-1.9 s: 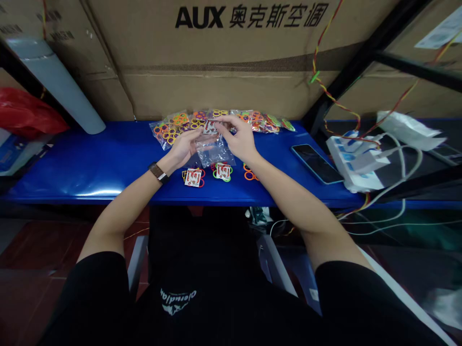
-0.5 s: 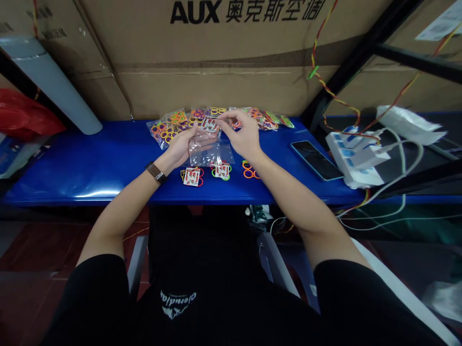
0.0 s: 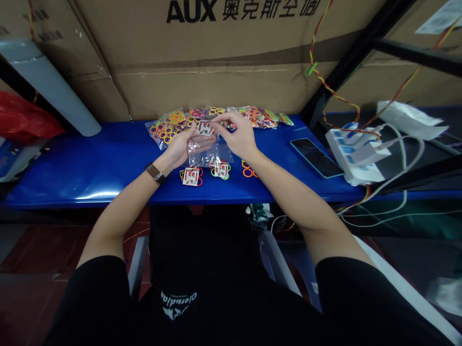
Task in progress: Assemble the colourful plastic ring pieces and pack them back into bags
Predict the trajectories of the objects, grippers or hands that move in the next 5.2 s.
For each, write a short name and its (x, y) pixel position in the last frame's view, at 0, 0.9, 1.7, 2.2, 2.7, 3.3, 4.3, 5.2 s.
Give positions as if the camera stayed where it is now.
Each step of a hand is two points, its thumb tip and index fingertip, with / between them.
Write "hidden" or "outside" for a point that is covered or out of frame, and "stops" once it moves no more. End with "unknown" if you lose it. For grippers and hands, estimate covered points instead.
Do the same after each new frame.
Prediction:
clear plastic bag: (203, 148) (198, 146) (248, 149) stops
clear plastic bag: (224, 154) (224, 154) (224, 154) (216, 133) (201, 131) (215, 139) (220, 149) (217, 143)
red and white printed card: (206, 129) (198, 153) (251, 156) hidden hidden (252, 157) stops
red and white printed card: (221, 169) (221, 169) (221, 169) (221, 169) (222, 169) (239, 116) (224, 132) (217, 149)
left hand: (199, 118)/(208, 131) (190, 113)/(203, 118) (212, 143)/(212, 140) (202, 129)/(200, 127) (192, 117)/(191, 119) (209, 123)/(217, 122) (217, 122)/(222, 133) (211, 110)/(221, 123)
right hand: (212, 122)/(210, 125) (199, 145)/(201, 140) (247, 150)/(252, 145) (219, 173)/(219, 160) (217, 173)/(221, 162) (243, 118)/(238, 117) (230, 129)/(225, 128) (221, 137)/(221, 133)

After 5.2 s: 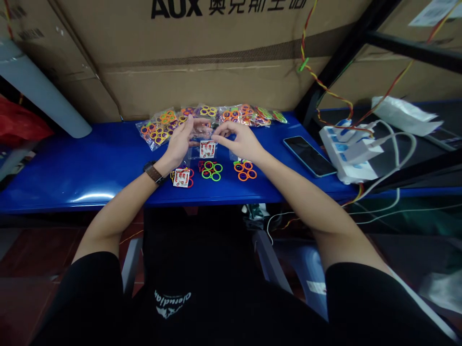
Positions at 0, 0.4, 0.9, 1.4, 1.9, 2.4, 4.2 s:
clear plastic bag: (204, 144) (214, 145) (213, 147) stops
clear plastic bag: (179, 158) (179, 158) (179, 158) (177, 158) (178, 153) (181, 145) (180, 142)
red and white printed card: (207, 149) (218, 147) (217, 150) (216, 154) stops
red and white printed card: (181, 178) (181, 178) (181, 178) (183, 179) (181, 177) (183, 155) (182, 148)
left hand: (197, 111)/(210, 123) (179, 136)/(178, 134) (176, 153)/(181, 151) (178, 147)/(182, 148) (175, 143)/(181, 141) (179, 130)/(182, 130) (184, 120)/(189, 123)
right hand: (210, 137)/(211, 133) (219, 138)/(222, 130) (185, 169)/(186, 159) (180, 182)/(182, 172) (178, 177)/(184, 174) (182, 152)/(184, 152) (207, 120)/(205, 112)

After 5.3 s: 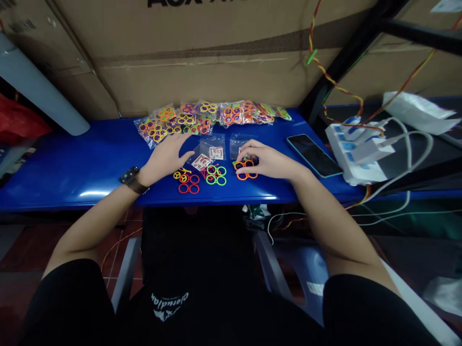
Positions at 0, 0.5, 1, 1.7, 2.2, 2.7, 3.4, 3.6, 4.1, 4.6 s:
clear plastic bag: (239, 146) (239, 146) (239, 146) (239, 146) (251, 140) (196, 139) (195, 145) stops
clear plastic bag: (199, 158) (195, 156) (185, 152) hidden hidden (183, 156) stops
red and white printed card: (244, 154) (244, 154) (244, 154) (244, 154) (252, 146) (196, 146) (196, 151) stops
red and white printed card: (201, 162) (198, 160) (185, 157) hidden hidden (183, 157) stops
orange four-ring plastic piece: (246, 170) (249, 169) (256, 168) (277, 142) (289, 123) (236, 96) (202, 120) (199, 124) (195, 127) (196, 135)
left hand: (193, 153)/(193, 134) (189, 152)/(191, 138) (185, 163)/(187, 151) (208, 154)/(207, 152) (241, 128)/(239, 128) (196, 118)/(195, 119) (190, 122)/(198, 124) (189, 118)/(195, 121) (186, 112)/(195, 123) (191, 118)/(197, 128)
right hand: (237, 173)/(237, 164) (239, 173)/(242, 164) (246, 166)/(253, 163) (278, 129)/(276, 134) (304, 108)/(287, 116) (248, 100)/(247, 105) (210, 121)/(216, 124) (207, 124)/(214, 128) (203, 129)/(206, 132) (205, 134)/(210, 138)

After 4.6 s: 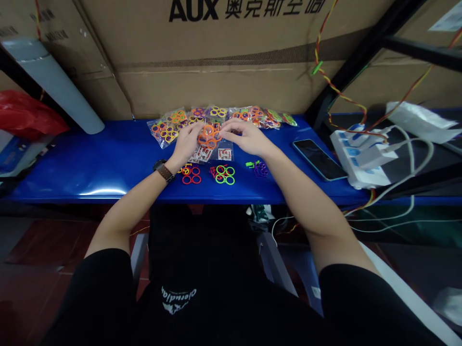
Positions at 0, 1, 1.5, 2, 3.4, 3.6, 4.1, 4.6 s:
clear plastic bag: (205, 145) (207, 142) (216, 140) (255, 145) (254, 153) stops
clear plastic bag: (225, 151) (225, 151) (225, 151) (225, 151) (216, 145) (219, 150) (220, 151) (217, 148)
red and white printed card: (204, 153) (213, 148) (217, 146) (259, 149) (256, 157) stops
orange four-ring plastic piece: (209, 136) (207, 141) (216, 141) (255, 147) (254, 155) stops
green four-ring plastic piece: (225, 175) (225, 175) (225, 175) (225, 175) (232, 145) (226, 124) (223, 128) (218, 134)
left hand: (204, 120)/(208, 130) (205, 118)/(212, 127) (206, 118)/(212, 126) (215, 139)/(213, 134) (214, 127)/(211, 128) (218, 132)/(223, 135) (212, 126)/(229, 132) (213, 114)/(226, 124)
right hand: (217, 135)/(220, 140) (214, 137)/(218, 137) (227, 112)/(223, 117) (250, 125)/(260, 128) (241, 145)/(249, 142) (233, 125)/(241, 125) (230, 128)/(238, 128) (221, 131)/(224, 134)

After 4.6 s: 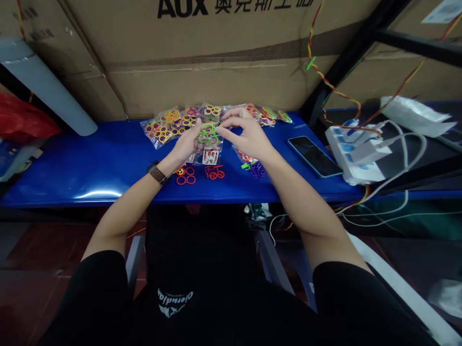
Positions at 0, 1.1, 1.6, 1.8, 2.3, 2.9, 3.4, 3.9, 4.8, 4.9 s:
clear plastic bag: (209, 148) (213, 133) (214, 137) (218, 138) (218, 150) (213, 151) stops
clear plastic bag: (189, 156) (189, 156) (189, 156) (189, 156) (189, 156) (186, 154) (183, 152) (182, 146) (181, 144) (181, 142)
red and white printed card: (211, 156) (211, 140) (214, 142) (220, 142) (222, 156) hidden hidden hidden hidden hidden
red and white printed card: (188, 157) (188, 157) (188, 157) (188, 157) (188, 157) (188, 157) (187, 155) (188, 149) (186, 148) (186, 146)
green four-ring plastic piece: (209, 134) (217, 128) (215, 133) (217, 136) (217, 153) (206, 156) stops
left hand: (204, 114)/(219, 123) (216, 132)/(206, 135) (215, 133)/(205, 135) (216, 139)/(209, 138) (191, 129)/(187, 129) (181, 148)/(188, 143) (180, 142)/(184, 140) (180, 136)/(182, 135) (180, 130)/(181, 132) (181, 128)/(181, 131)
right hand: (213, 131)/(217, 134) (227, 125)/(229, 135) (222, 130)/(227, 138) (221, 128)/(227, 134) (219, 143)/(223, 145) (210, 182)/(208, 178) (193, 187)/(192, 180) (196, 186)/(198, 187) (192, 187)/(194, 186) (192, 184)/(193, 183)

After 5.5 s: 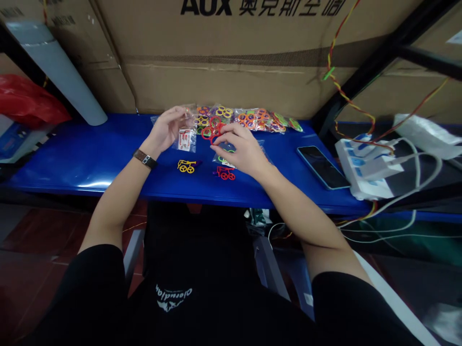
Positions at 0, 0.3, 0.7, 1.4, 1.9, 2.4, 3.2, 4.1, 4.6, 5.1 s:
clear plastic bag: (186, 133) (196, 149) (196, 145) (198, 140) (207, 151) (204, 147) (203, 145) (212, 137) (213, 140) (196, 148)
red and white printed card: (185, 140) (194, 154) (195, 149) (202, 148) (208, 159) (205, 157) (203, 153) (209, 144) (210, 145) (196, 150)
red four-ring plastic piece: (212, 130) (214, 131) (209, 130) (235, 110) (215, 121) (211, 128) (208, 135) (212, 135) (213, 138) (195, 148)
left hand: (187, 110)/(191, 117) (203, 129)/(203, 135) (202, 124)/(204, 128) (200, 118)/(207, 126) (205, 125)/(220, 132) (201, 121)/(219, 126) (210, 118)/(218, 130) (216, 130)/(208, 133) (215, 132)/(208, 134) (194, 144)/(194, 132)
right hand: (212, 148)/(212, 149) (211, 151)/(209, 152) (214, 142)/(211, 132) (251, 111)/(238, 113) (226, 126)/(221, 128) (222, 129)/(219, 131) (215, 132)/(214, 137) (223, 129)/(222, 131) (220, 134)/(221, 134) (241, 143)/(241, 145)

